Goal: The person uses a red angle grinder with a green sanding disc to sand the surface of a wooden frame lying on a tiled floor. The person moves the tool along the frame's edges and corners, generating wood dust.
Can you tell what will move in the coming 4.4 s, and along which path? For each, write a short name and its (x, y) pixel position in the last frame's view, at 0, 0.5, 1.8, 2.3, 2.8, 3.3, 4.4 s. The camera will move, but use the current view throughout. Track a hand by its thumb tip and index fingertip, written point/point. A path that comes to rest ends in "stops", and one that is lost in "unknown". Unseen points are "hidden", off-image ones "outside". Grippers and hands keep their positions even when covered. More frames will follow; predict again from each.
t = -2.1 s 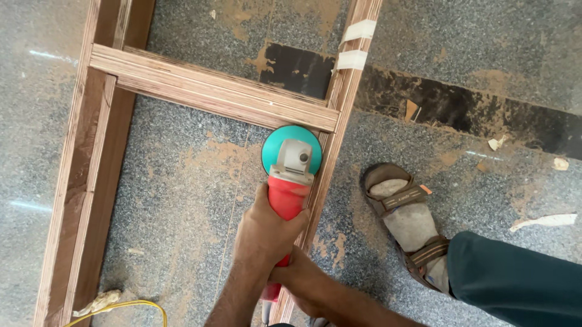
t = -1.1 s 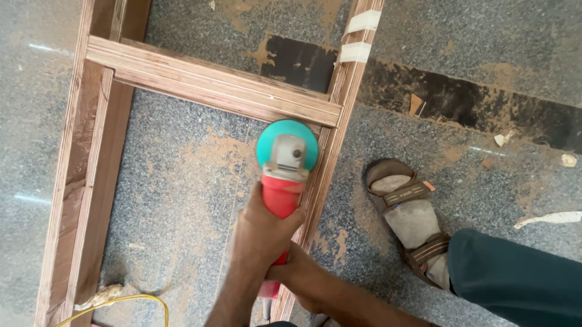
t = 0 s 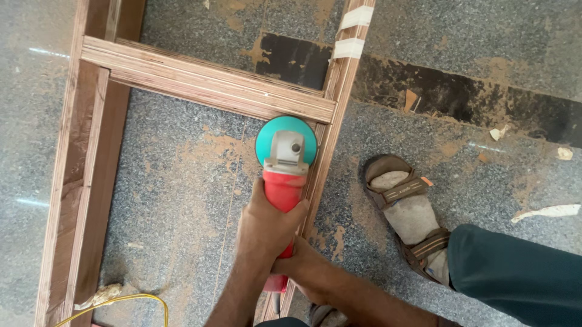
red angle grinder with green sanding disc: (283, 185) (287, 189) (291, 185) (286, 203) (287, 208) (285, 197) (267, 180)
left hand: (303, 204)/(271, 186) (306, 206)/(276, 187) (311, 204)/(280, 187) (308, 218)/(278, 202) (308, 224)/(279, 208) (304, 216)/(274, 196) (286, 200)/(256, 177)
right hand: (258, 269)/(254, 246) (258, 267)/(255, 248) (261, 264)/(260, 244) (259, 281)/(256, 259) (260, 285)/(257, 263) (258, 275)/(258, 251) (241, 259)/(242, 238)

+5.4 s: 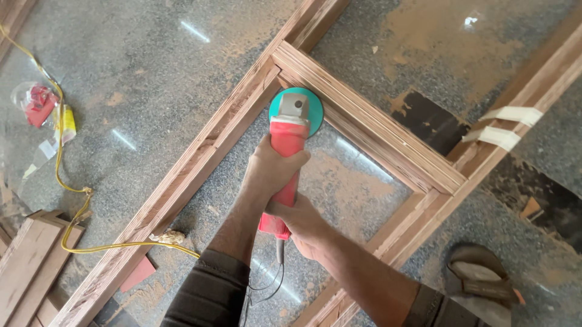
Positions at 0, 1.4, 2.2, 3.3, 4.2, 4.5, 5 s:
red angle grinder with green sanding disc: (286, 150) (273, 130) (270, 131) (273, 129) (282, 135) (274, 129) (290, 142)
left hand: (305, 155)/(282, 140) (293, 133)/(269, 124) (292, 132)/(267, 128) (294, 132)/(271, 127) (303, 142)/(278, 132) (295, 133)/(272, 124) (310, 153)/(285, 138)
right hand: (262, 202)/(262, 192) (253, 184)/(260, 177) (257, 187)/(262, 180) (259, 186)/(264, 180) (261, 191)/(265, 187) (255, 183)/(258, 178) (263, 195)/(268, 193)

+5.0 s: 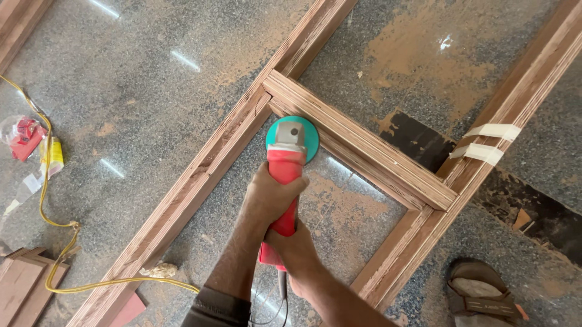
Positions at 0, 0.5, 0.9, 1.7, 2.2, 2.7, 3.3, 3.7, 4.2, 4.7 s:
red angle grinder with green sanding disc: (285, 171) (277, 161) (291, 169) (295, 171) (289, 163) (307, 175) (302, 172) (332, 194) stops
left hand: (304, 181)/(280, 166) (298, 169)/(275, 159) (310, 180)/(285, 165) (314, 184)/(289, 170) (307, 174)/(284, 163) (324, 189)/(301, 175) (321, 185)/(296, 172) (349, 214)/(326, 193) stops
right hand: (258, 224)/(263, 221) (255, 217)/(258, 215) (264, 224)/(267, 219) (267, 227)/(270, 225) (263, 219)/(266, 216) (276, 231)/(278, 225) (275, 228)/(277, 221) (296, 251)/(300, 236) stops

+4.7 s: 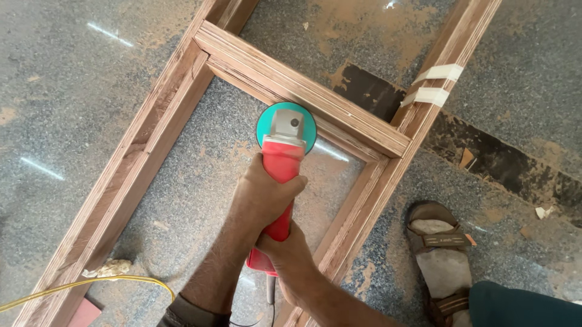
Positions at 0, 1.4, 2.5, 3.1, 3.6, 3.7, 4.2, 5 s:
red angle grinder with green sanding disc: (280, 163) (317, 184) (338, 197) (348, 203) (280, 152) (289, 155) (328, 184) (228, 135)
left hand: (302, 182)/(276, 163) (333, 206)/(305, 179) (352, 220)/(318, 191) (362, 226)/(325, 193) (300, 166)/(268, 149) (308, 173)/(277, 151) (342, 209)/(314, 181) (252, 142)/(225, 132)
right hand: (249, 233)/(253, 218) (274, 246)/(278, 229) (299, 257)/(297, 243) (309, 259)/(308, 243) (255, 217)/(256, 207) (259, 221)/(262, 210) (288, 243)/(290, 229) (213, 201)/(216, 195)

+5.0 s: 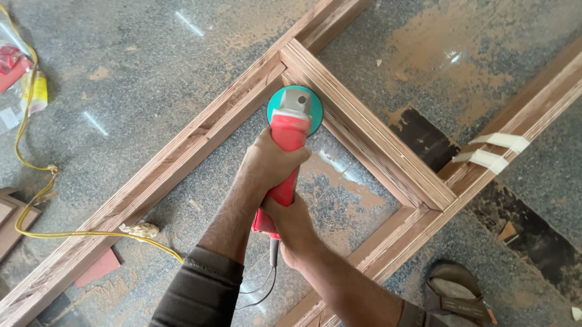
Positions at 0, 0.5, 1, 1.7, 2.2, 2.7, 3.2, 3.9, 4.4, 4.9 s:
red angle grinder with green sanding disc: (287, 141) (279, 124) (277, 134) (293, 160) (232, 248) (256, 260) (259, 225) (292, 126) (308, 137) (307, 141)
left hand: (307, 153)/(282, 138) (300, 131)/(269, 121) (299, 136)/(265, 135) (307, 160)/(280, 165) (248, 240)/(245, 240) (276, 254)/(270, 252) (278, 220)/(267, 217) (313, 123)/(296, 129) (330, 140)/(307, 138) (331, 145)/(310, 141)
right hand: (258, 194)/(258, 190) (260, 177)/(261, 177) (265, 187)/(268, 191) (329, 182)/(306, 193) (283, 145)/(286, 122) (283, 153)/(284, 124) (305, 163)/(307, 155) (322, 142)/(304, 161) (334, 163)/(311, 168) (331, 165)/(306, 174)

